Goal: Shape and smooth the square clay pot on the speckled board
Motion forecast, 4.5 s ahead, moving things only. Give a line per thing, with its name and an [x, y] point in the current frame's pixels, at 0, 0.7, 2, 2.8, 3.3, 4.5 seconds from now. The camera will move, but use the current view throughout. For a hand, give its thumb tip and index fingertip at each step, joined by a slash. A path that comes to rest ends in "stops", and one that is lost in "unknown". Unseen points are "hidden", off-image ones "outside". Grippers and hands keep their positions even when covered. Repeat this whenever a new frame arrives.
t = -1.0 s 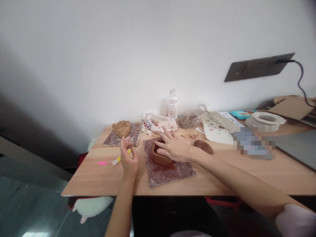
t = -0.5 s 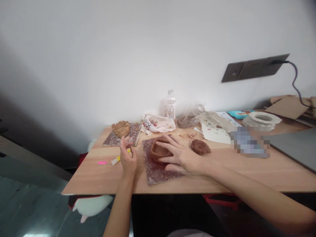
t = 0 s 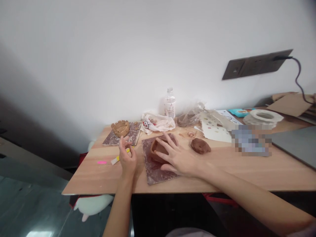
left hand: [131, 146]/[123, 135] [132, 146]/[124, 135] [132, 147]/[123, 136] [131, 147]/[122, 136] [130, 146]/[122, 135] [148, 165]/[130, 150]
right hand: [160, 168]/[154, 152] [174, 166]/[166, 152] [160, 165]/[153, 156] [163, 133]/[163, 141] [171, 141]/[167, 146] [186, 171]/[180, 157]

